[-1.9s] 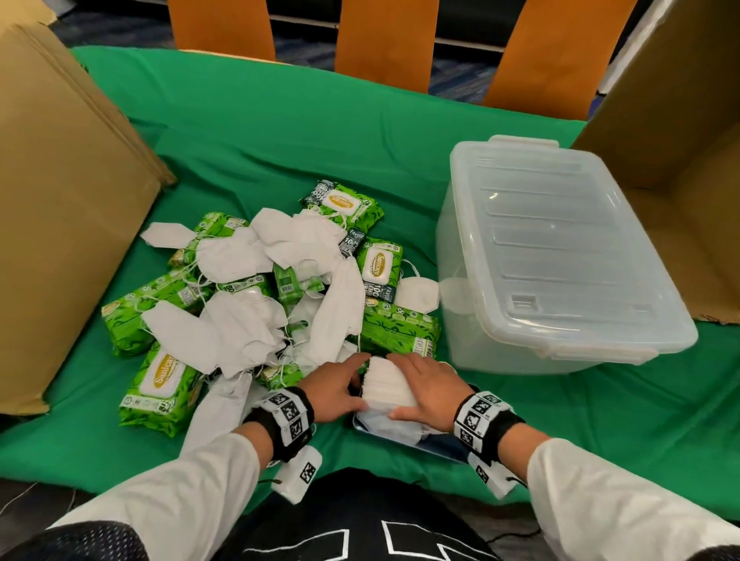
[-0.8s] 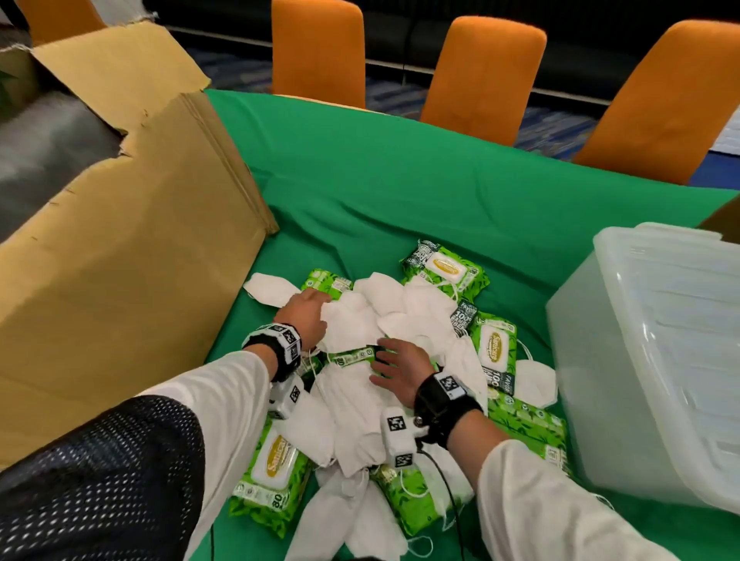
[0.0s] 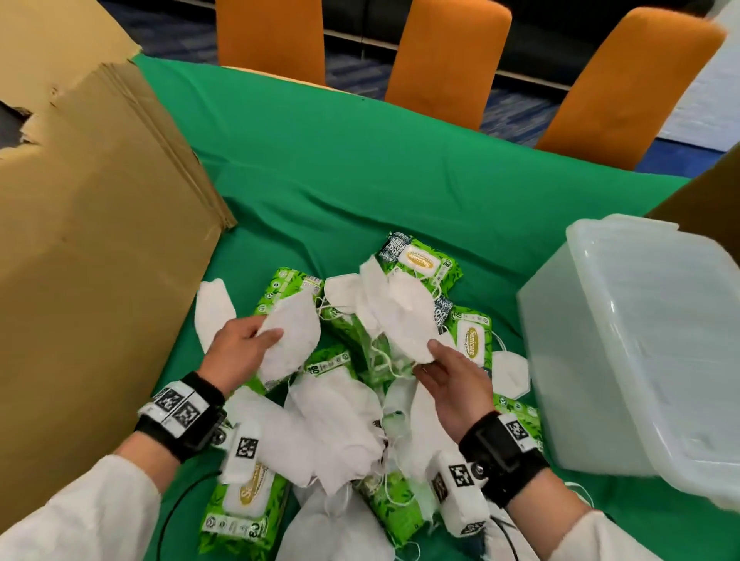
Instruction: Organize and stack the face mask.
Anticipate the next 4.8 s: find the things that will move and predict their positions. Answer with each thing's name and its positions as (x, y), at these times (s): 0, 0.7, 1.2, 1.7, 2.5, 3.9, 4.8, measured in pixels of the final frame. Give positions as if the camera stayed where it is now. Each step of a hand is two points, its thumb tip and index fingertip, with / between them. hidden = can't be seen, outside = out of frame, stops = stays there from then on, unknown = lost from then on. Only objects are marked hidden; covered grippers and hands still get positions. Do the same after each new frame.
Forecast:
white folded face mask: (290, 335) (436, 436) (421, 449) (499, 509) outside outside hidden
white folded face mask: (408, 326) (438, 404) (412, 420) (473, 470) (540, 516) (554, 522) hidden
stack of white face masks: hidden (503, 525) (503, 525) (503, 525) (503, 525) (501, 535) (517, 513)
left hand: (283, 328)/(280, 339) (448, 414)/(452, 390) (416, 432)/(410, 401) (466, 470)/(500, 413) (566, 512)/(578, 504) (553, 546)/(562, 528) outside/(508, 516)
right hand: (427, 348)/(432, 348) (472, 412)/(470, 406) (517, 450)/(532, 473) (518, 495)/(528, 499) (604, 541)/outside (563, 519)/(561, 521) (600, 533)/(573, 531)

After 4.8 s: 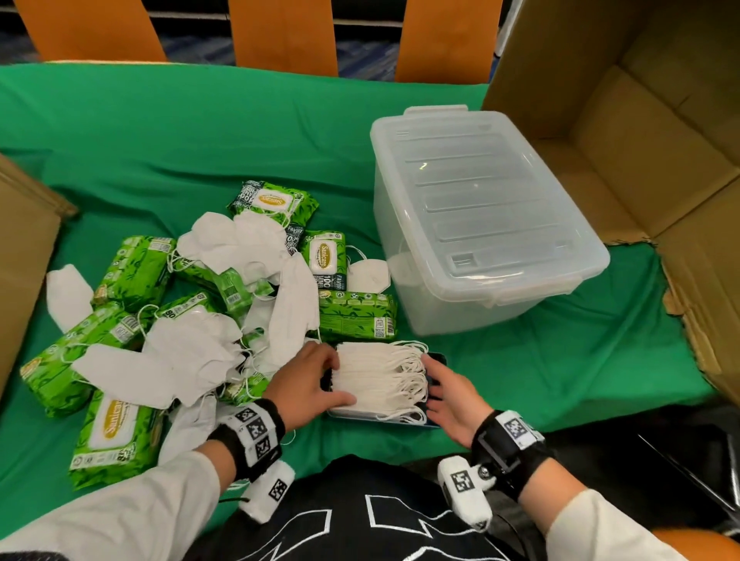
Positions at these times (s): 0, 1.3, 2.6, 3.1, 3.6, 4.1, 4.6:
white folded face mask: (209, 234) (209, 234) (209, 234) (213, 233) (170, 259) (100, 250) (122, 193)
white folded face mask: (259, 242) (259, 242) (259, 242) (257, 240) (230, 240) (258, 193) (207, 241)
left hand: (354, 401)/(337, 370) (344, 412)/(339, 377) (180, 253)/(178, 250) (210, 254)/(192, 224) (171, 275)/(158, 285) (113, 275)/(104, 247) (126, 209)/(137, 199)
right hand: (417, 360)/(409, 371) (400, 341)/(377, 367) (273, 214)/(271, 216) (271, 231)/(269, 229) (241, 240)/(249, 230) (285, 186)/(290, 186) (235, 240)/(238, 232)

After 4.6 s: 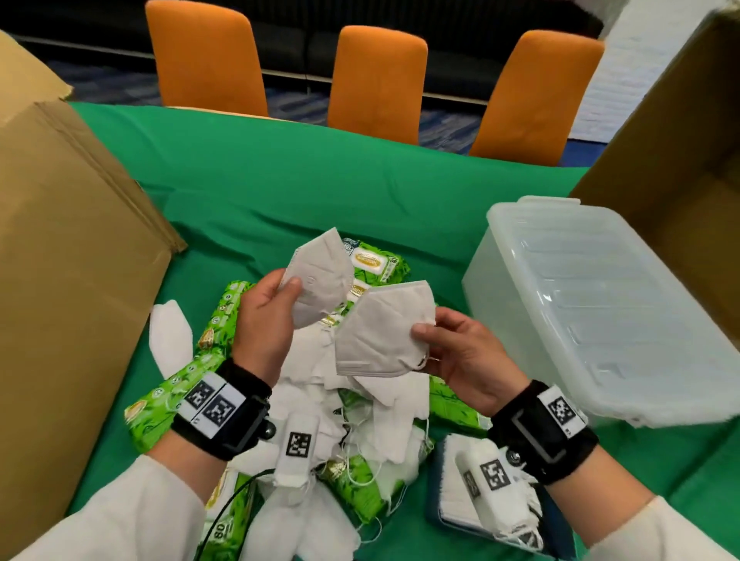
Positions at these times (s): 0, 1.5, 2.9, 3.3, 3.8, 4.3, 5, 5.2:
white folded face mask: (319, 275) (367, 367) (374, 404) (415, 428) (492, 441) (501, 492) (519, 476) (552, 517)
white folded face mask: (384, 330) (373, 367) (377, 403) (415, 426) (488, 438) (494, 489) (509, 471) (542, 514)
stack of white face masks: (480, 488) (480, 488) (480, 488) (480, 488) (480, 488) (480, 488) (463, 495) (465, 452)
left hand: (300, 283)/(316, 275) (355, 366)/(361, 356) (362, 372)/(365, 317) (397, 385)/(412, 353) (460, 402)/(467, 397) (456, 457)/(467, 446) (466, 470)/(472, 454) (508, 497)/(517, 488)
right hand: (414, 333)/(410, 322) (400, 376)/(419, 328) (406, 398)/(403, 396) (452, 416)/(449, 424) (552, 392)/(585, 426) (535, 449)/(549, 454) (494, 496)/(492, 446) (499, 478)/(487, 449)

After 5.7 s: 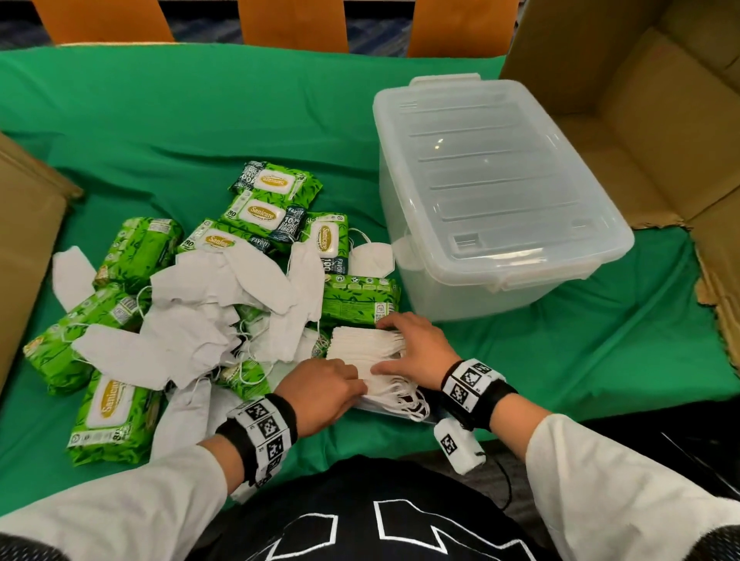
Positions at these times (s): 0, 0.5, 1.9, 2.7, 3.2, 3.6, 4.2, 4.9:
white folded face mask: (194, 279) (194, 279) (194, 279) (194, 279) (194, 279) (194, 279) (194, 279) (210, 245)
white folded face mask: (370, 260) (370, 260) (370, 260) (370, 260) (370, 260) (370, 260) (370, 260) (364, 242)
stack of white face masks: (372, 367) (374, 369) (386, 365) (372, 366) (354, 365) stops
left hand: (358, 396)/(359, 395) (341, 384)/(325, 361) (395, 376)/(374, 314) (343, 353)/(330, 320) (212, 379)/(193, 341) (167, 349)/(175, 343) (160, 280)/(184, 264) (193, 231)/(198, 228)
right hand: (372, 369)/(378, 327) (405, 355)/(403, 356) (409, 327)/(378, 341) (413, 327)/(403, 335) (336, 303)/(333, 301) (271, 300)/(281, 307) (334, 245)/(334, 247) (359, 233)/(354, 229)

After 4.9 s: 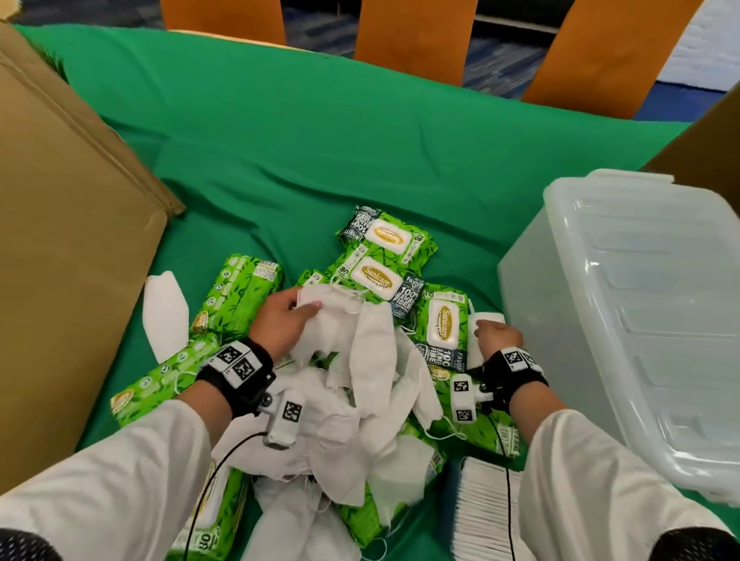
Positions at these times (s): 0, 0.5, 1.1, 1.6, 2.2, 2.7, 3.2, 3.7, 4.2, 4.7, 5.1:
white folded face mask: (327, 317) (320, 304) (335, 353) (339, 359) (390, 442) (397, 446) (390, 445) (381, 471) (370, 460) (351, 466) (386, 478)
white folded face mask: (483, 332) (411, 332) (389, 420) (402, 411) (410, 446) (407, 448) (400, 449) (385, 474) (374, 463) (355, 469) (391, 481)
left hand: (318, 304)/(322, 300) (319, 298)/(301, 300) (297, 311)/(295, 317) (290, 332)/(293, 305) (356, 449)/(377, 466) (345, 436)/(355, 406) (360, 464)/(349, 430) (357, 462)/(376, 441) (357, 437)/(371, 409) (329, 441)/(332, 428) (360, 469)/(380, 438)
right hand: (487, 327)/(477, 317) (425, 328)/(430, 308) (404, 400)/(397, 388) (417, 432)/(404, 432) (457, 408)/(401, 408) (415, 467)/(415, 427) (416, 466)/(417, 445) (409, 456)/(408, 444) (395, 471)/(390, 456) (444, 467)/(447, 478) (429, 485)/(436, 484)

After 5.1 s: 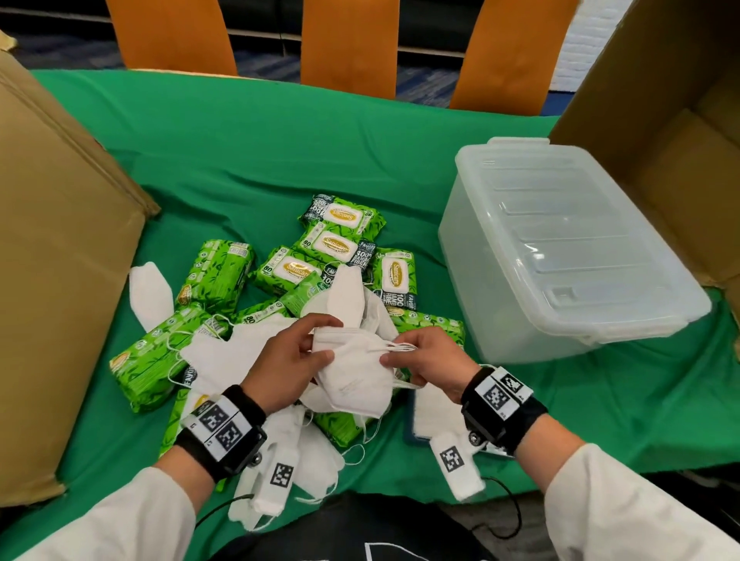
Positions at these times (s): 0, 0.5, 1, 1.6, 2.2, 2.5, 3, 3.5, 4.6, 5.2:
white folded face mask: (353, 370) (415, 394) (382, 359) (474, 424) hidden hidden hidden hidden hidden hidden
white folded face mask: (356, 370) (418, 395) (384, 361) (477, 425) hidden hidden hidden hidden hidden hidden
stack of white face masks: (443, 415) (443, 415) (424, 402) (419, 382) (427, 398) (428, 398) (426, 399) (421, 396) (437, 399) (429, 399)
left hand: (328, 354)/(340, 325) (387, 377)/(393, 372) (360, 379)/(362, 376) (444, 412)/(452, 404) (429, 421)/(431, 420) (410, 435)/(426, 428) (426, 425)/(413, 420) (423, 422)/(406, 412) (485, 427)/(456, 360) (439, 378)/(415, 357)
right hand: (383, 361)/(388, 360) (466, 341)/(475, 350) (458, 446)/(448, 359) (452, 405)/(440, 362) (448, 418)/(438, 359) (467, 378)/(468, 350) (485, 388)/(471, 397) (482, 377)/(452, 392) (501, 376)/(467, 382) (505, 371)/(464, 381)

